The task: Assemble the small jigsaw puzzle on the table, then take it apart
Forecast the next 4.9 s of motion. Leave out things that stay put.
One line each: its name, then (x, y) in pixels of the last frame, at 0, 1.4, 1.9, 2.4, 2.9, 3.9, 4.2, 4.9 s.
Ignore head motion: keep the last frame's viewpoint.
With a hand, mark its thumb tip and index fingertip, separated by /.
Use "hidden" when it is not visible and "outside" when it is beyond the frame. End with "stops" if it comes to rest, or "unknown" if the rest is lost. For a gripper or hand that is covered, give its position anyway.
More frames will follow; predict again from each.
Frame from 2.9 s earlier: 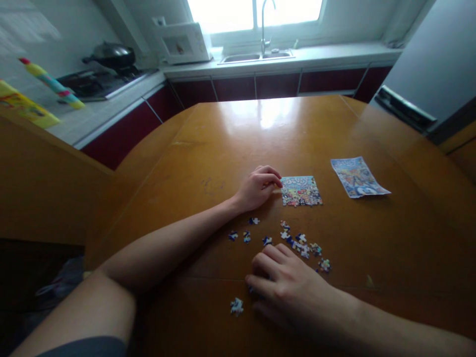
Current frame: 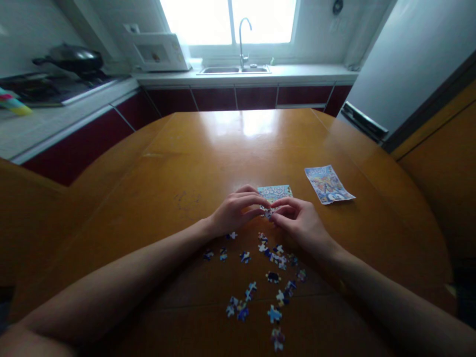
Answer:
pale blue jigsaw piece: (267, 213) (245, 218) (254, 218) (263, 218) stops
left hand: (267, 213)/(271, 208) (245, 181)/(250, 185) (246, 183)/(250, 185) (248, 184)/(253, 189) (260, 204)/(268, 204) (260, 207)/(268, 207) (264, 214)/(268, 207) (259, 205)/(267, 205)
right hand: (269, 215)/(269, 209) (262, 220)/(259, 223) (250, 219)/(247, 224) (269, 219)/(266, 226) (269, 218)/(266, 224) (269, 221)/(265, 226) (268, 219)/(266, 224) (299, 193)/(289, 197)

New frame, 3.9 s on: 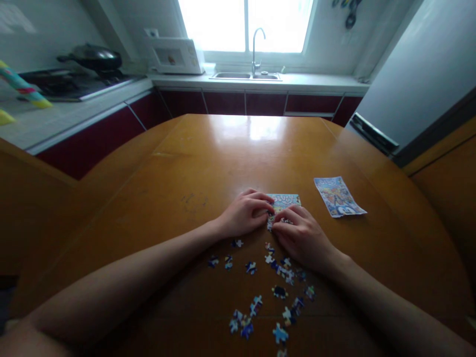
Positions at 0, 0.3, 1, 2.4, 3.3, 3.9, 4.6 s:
left hand: (268, 215)/(276, 215) (272, 223)/(276, 216) (267, 213)/(276, 214) (264, 214)/(273, 227) (262, 209)/(274, 209) (266, 216)/(278, 205) (270, 214)/(277, 207)
right hand: (278, 230)/(273, 235) (277, 228)/(274, 233) (310, 204)/(299, 208) (284, 243)/(271, 239) (294, 231)/(284, 233) (302, 218)/(295, 203) (304, 217)/(294, 201)

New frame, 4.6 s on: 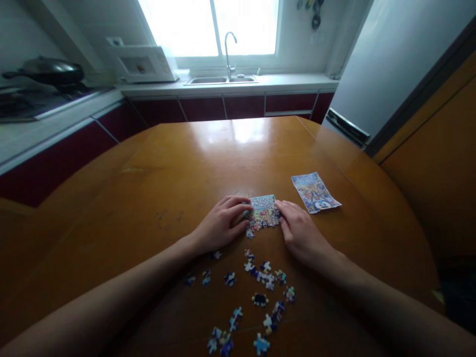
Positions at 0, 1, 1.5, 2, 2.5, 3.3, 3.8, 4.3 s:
pinkish multicolored jigsaw piece: (248, 254) (253, 251) (256, 254) (261, 228) (257, 231) stops
left hand: (249, 221)/(256, 212) (248, 216)/(255, 212) (248, 216)/(255, 212) (251, 226)/(255, 213) (250, 225)/(255, 213) (246, 223)/(256, 217) (247, 230)/(259, 235) (246, 228)/(258, 235)
right hand: (283, 219)/(274, 204) (256, 249)/(258, 254) (263, 254)/(259, 256) (269, 226)/(264, 232) (263, 228)/(259, 235) (266, 230)/(256, 234) (269, 232)/(261, 241) (269, 233)/(260, 241)

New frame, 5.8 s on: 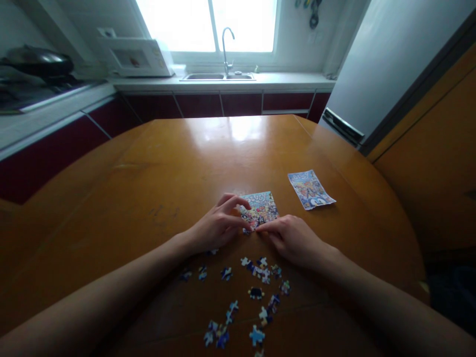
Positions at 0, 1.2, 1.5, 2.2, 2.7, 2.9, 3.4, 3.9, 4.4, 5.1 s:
white and purple patterned jigsaw piece: (285, 287) (285, 288) (276, 265) (260, 222) (260, 223) (259, 223) (259, 224) (261, 225) stops
left hand: (243, 224)/(252, 232) (241, 222)/(253, 227) (241, 223)/(253, 227) (243, 229)/(258, 229) (242, 230)/(257, 232) (240, 229)/(258, 231) (240, 230)/(258, 231) (240, 230)/(257, 231) (241, 230)/(257, 230) (247, 233)/(263, 227)
right hand: (267, 233)/(254, 235) (285, 286)/(287, 295) (290, 288)/(290, 301) (267, 221)/(261, 225) (263, 220)/(259, 223) (264, 220)/(260, 225) (262, 222)/(260, 228) (273, 219)/(263, 223) (279, 215)/(268, 222) (270, 225)/(263, 233)

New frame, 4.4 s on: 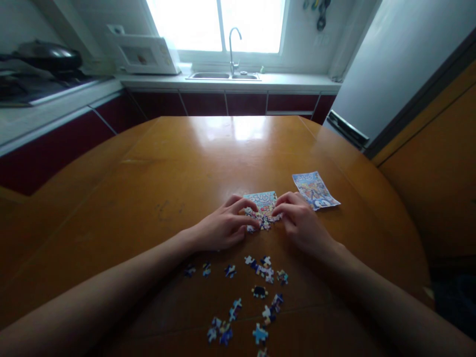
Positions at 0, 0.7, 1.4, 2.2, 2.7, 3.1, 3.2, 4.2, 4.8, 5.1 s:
left hand: (245, 228)/(261, 229) (251, 232)/(267, 226) (251, 231)/(265, 227) (251, 230)/(264, 226) (250, 224)/(263, 219) (246, 211)/(256, 207) (245, 210)/(255, 207) (248, 215)/(257, 216) (250, 227)/(263, 224) (252, 225)/(264, 220)
right hand: (283, 215)/(272, 221) (274, 224)/(267, 233) (280, 219)/(269, 227) (275, 223)/(266, 230) (283, 213)/(274, 217) (292, 212)/(286, 218) (295, 213)/(289, 219) stops

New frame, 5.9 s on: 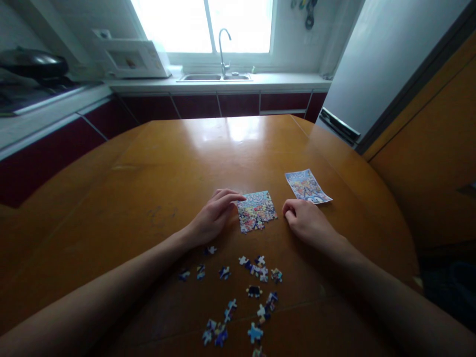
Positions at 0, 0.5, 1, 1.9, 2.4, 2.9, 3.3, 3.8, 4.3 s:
right hand: (289, 212)/(284, 218) (289, 213)/(284, 219) (293, 213)/(285, 220) (260, 254)/(256, 262) (262, 251)/(259, 258) (264, 248)/(261, 256) (263, 254)/(259, 260) (229, 332)/(235, 323) (216, 345)/(232, 328)

